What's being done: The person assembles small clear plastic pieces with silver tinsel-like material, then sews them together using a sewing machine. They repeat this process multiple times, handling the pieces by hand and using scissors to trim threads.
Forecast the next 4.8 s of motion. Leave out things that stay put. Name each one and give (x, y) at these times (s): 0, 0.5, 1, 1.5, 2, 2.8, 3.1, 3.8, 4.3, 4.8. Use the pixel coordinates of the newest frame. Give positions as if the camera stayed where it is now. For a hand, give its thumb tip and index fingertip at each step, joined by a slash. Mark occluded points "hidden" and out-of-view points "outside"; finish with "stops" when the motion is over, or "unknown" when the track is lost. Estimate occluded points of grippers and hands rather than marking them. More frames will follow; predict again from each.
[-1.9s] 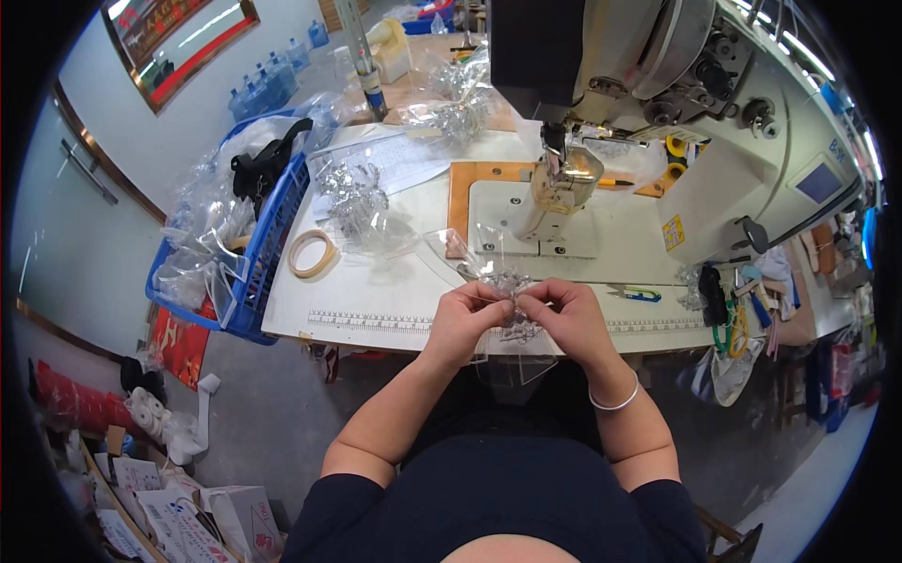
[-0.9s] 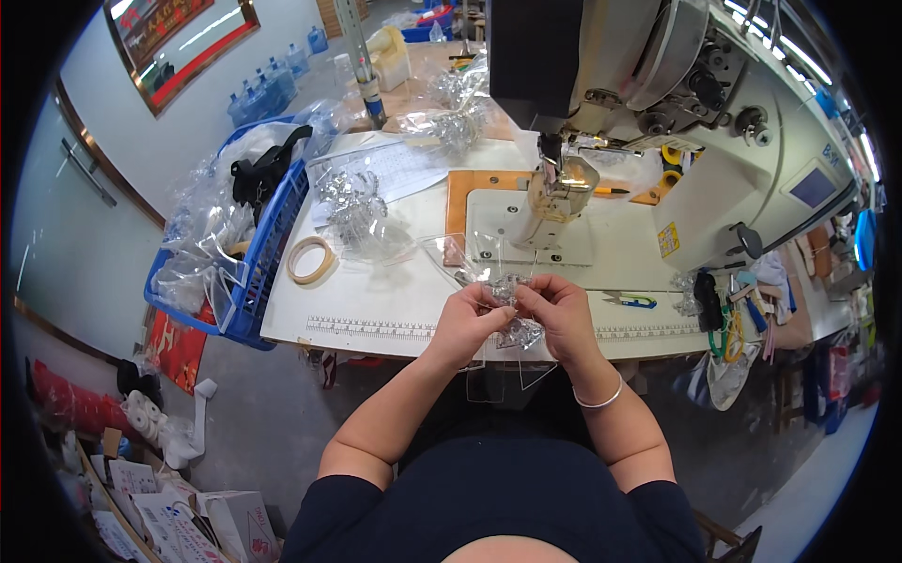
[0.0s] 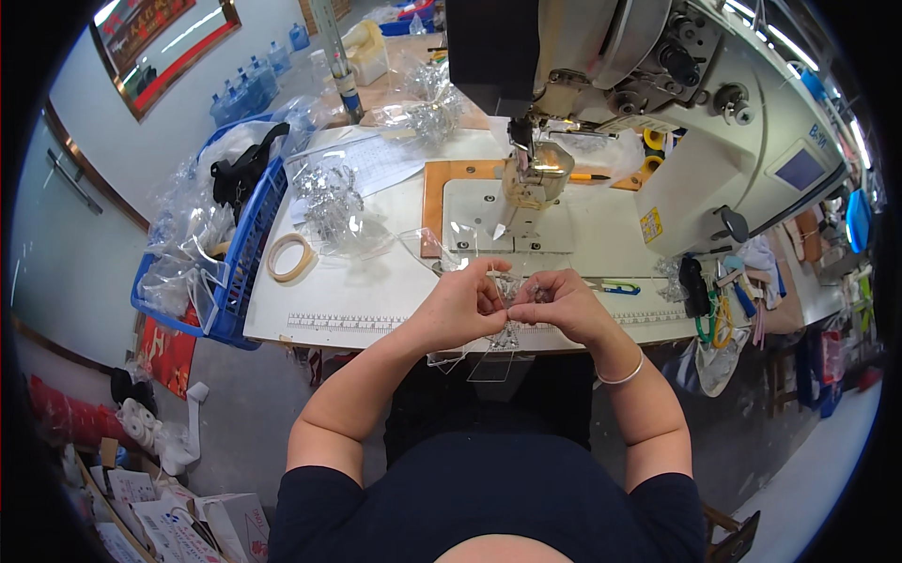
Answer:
clear plastic piece with silver ornament: (509, 305) (540, 301) (521, 199) (515, 177) (513, 178) (509, 178) (481, 153) (472, 261) (465, 268) (466, 260)
left hand: (505, 315)/(508, 272) (551, 308)/(549, 281) (516, 188)/(517, 187) (503, 154)/(505, 163) (503, 156)/(505, 162) (501, 155)/(504, 159) (484, 133)/(487, 135) (475, 286)/(455, 235) (469, 277)/(446, 239) (462, 268)/(446, 248)
right hand: (515, 314)/(517, 307) (565, 294)/(567, 294) (552, 196)/(553, 197) (545, 169)/(548, 171) (547, 170)/(548, 165) (547, 162)/(543, 158) (563, 157)/(559, 150) (498, 281)/(502, 270) (500, 288)/(503, 271) (517, 264)/(507, 267)

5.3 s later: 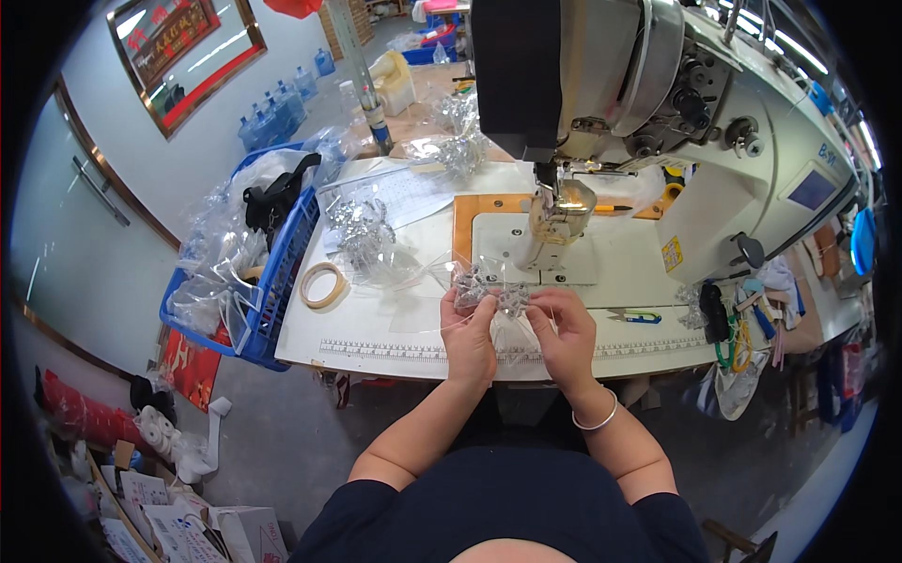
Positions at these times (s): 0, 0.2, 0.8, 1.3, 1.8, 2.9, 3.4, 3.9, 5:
clear plastic piece with silver ornament: (492, 294) (485, 294) (497, 295) (509, 273) (500, 278) (502, 282) (502, 281) (504, 288) (505, 292)
left hand: (489, 297)/(467, 279) (484, 296)/(465, 280) (492, 297)/(481, 274) (502, 288)/(508, 261) (498, 275)/(494, 257) (499, 284)/(500, 268) (500, 290)/(497, 271) (498, 289)/(500, 273) (516, 304)/(517, 290)
right hand: (534, 307)/(534, 299) (530, 305)/(524, 299) (530, 302)/(530, 294) (544, 320)/(529, 305) (540, 285)/(538, 278) (532, 299)/(539, 275) (522, 312)/(554, 265) (535, 325)/(539, 295) (544, 310)/(539, 300)

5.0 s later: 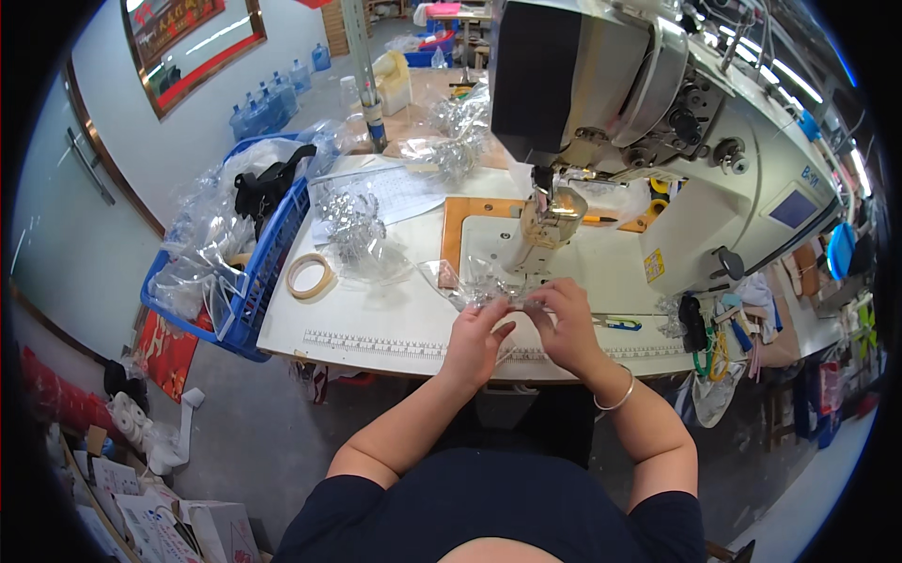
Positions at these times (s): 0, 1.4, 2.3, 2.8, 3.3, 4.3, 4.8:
clear plastic piece with silver ornament: (493, 291) (513, 272) (538, 214) (540, 207) (536, 208) stops
left hand: (504, 303)/(504, 290) (524, 281)/(518, 266) (527, 216)/(533, 216) (533, 198)/(529, 194) (531, 199)/(528, 198) stops
right hand: (531, 311)/(526, 300) (554, 276)/(549, 281) (563, 221)/(571, 222) (560, 207)/(572, 219) (558, 206)/(566, 200) (558, 209)/(567, 206) (594, 214)/(588, 213)

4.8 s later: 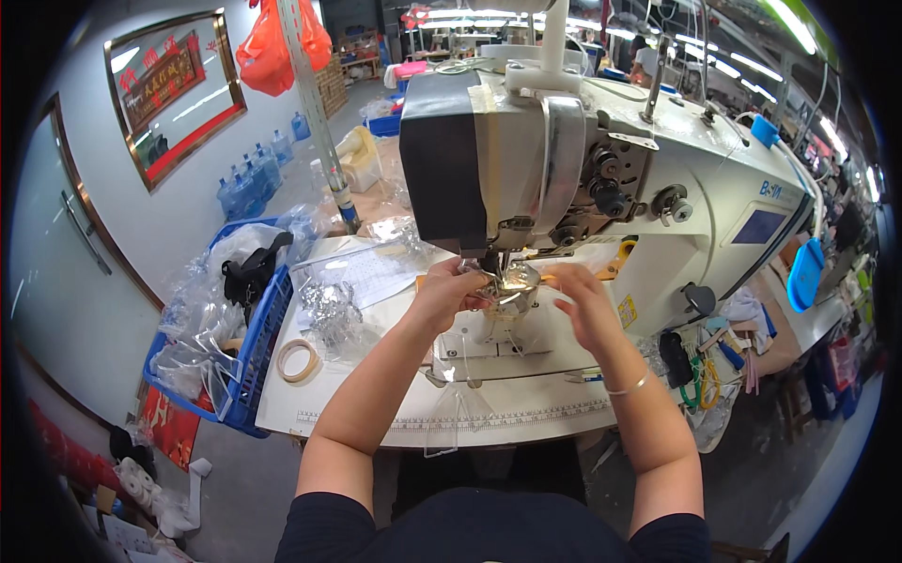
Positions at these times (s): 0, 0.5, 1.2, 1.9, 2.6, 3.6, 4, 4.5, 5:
clear plastic piece with silver ornament: (500, 287) (414, 249) (431, 353) (458, 397) (462, 398) (469, 418) (469, 416) (472, 408) (460, 417)
blue and green thread snips: (591, 377) (597, 378) (449, 363) (483, 400) (484, 395) (480, 403) (483, 402) (510, 392) (539, 410)
left hand: (486, 274)/(487, 269) (414, 267)/(411, 258) (423, 360)/(422, 347) (448, 406)/(456, 415) (440, 399)/(434, 373) (459, 424)/(467, 412) (463, 424)/(466, 408) (464, 419)/(452, 397) (445, 420)/(449, 431)
right hand: (555, 278)/(552, 276) (602, 380)/(600, 369) (471, 368)/(466, 350) (505, 407)/(499, 389) (490, 408)/(489, 386) (503, 410)/(497, 392) (502, 411)/(498, 392) (503, 410)/(504, 390) (516, 412)/(509, 384)

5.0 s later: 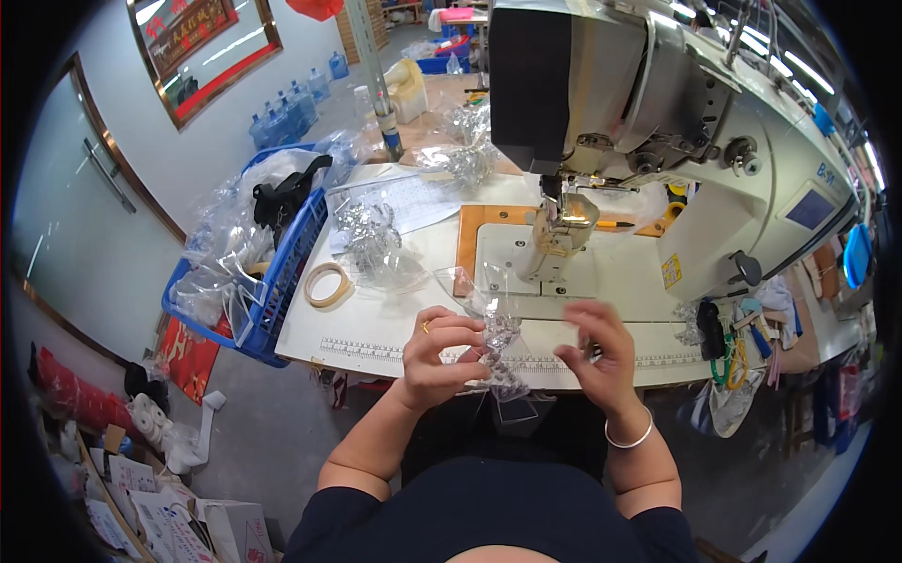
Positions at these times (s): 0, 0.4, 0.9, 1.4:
clear plastic piece with silver ornament: (499, 352) (509, 353) (523, 348) (521, 332)
blue and green thread snips: (589, 349) (528, 343) (559, 342) (564, 337)
left hand: (481, 355)/(487, 367) (486, 353)/(494, 363) (497, 358)/(495, 361) (508, 345)/(482, 292)
right hand: (558, 352)/(556, 320) (532, 356)/(533, 335) (534, 342)/(546, 308) (538, 336)/(536, 325)

